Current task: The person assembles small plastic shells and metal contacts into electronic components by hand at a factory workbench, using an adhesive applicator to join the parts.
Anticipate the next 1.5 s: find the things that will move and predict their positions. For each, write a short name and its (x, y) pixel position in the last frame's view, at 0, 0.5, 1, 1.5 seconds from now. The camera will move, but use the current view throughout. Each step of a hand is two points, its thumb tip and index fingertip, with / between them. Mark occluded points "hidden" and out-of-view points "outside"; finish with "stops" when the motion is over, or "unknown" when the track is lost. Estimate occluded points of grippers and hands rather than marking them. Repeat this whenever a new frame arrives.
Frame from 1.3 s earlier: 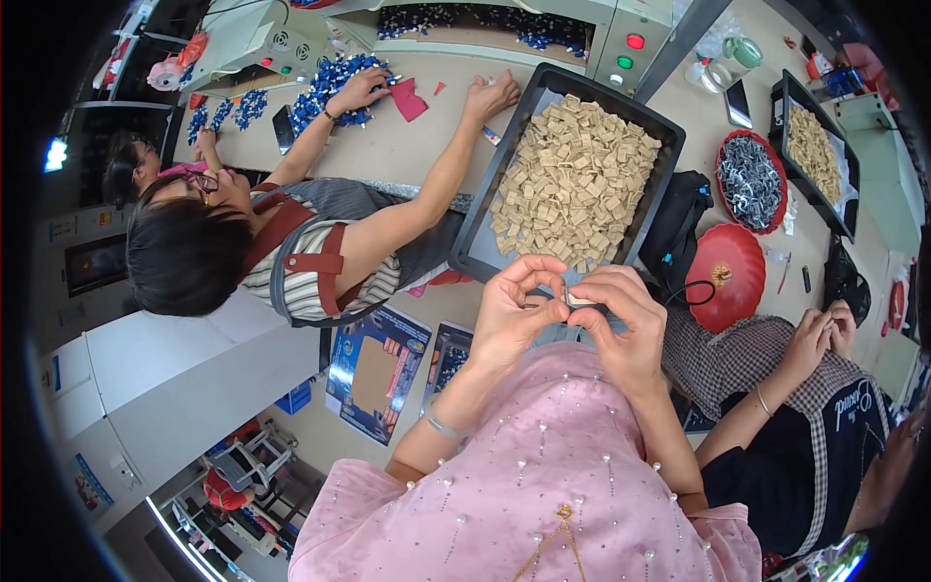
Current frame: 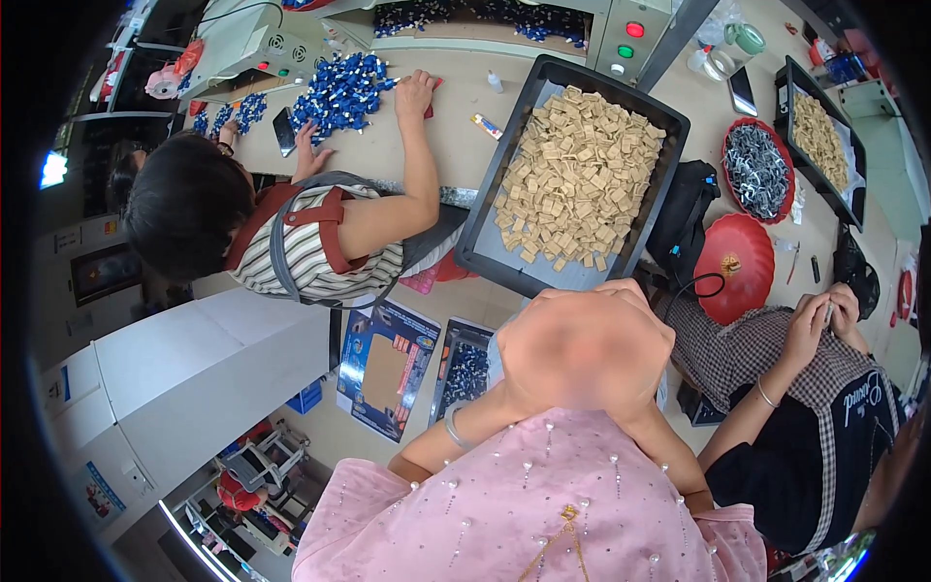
left hand: (590, 330)/(587, 304) (592, 324)/(592, 294) (586, 336)/(598, 307) (586, 320)/(587, 274)
right hand: (587, 331)/(589, 332) (589, 321)/(595, 319) (589, 334)/(591, 331) (596, 314)/(606, 304)

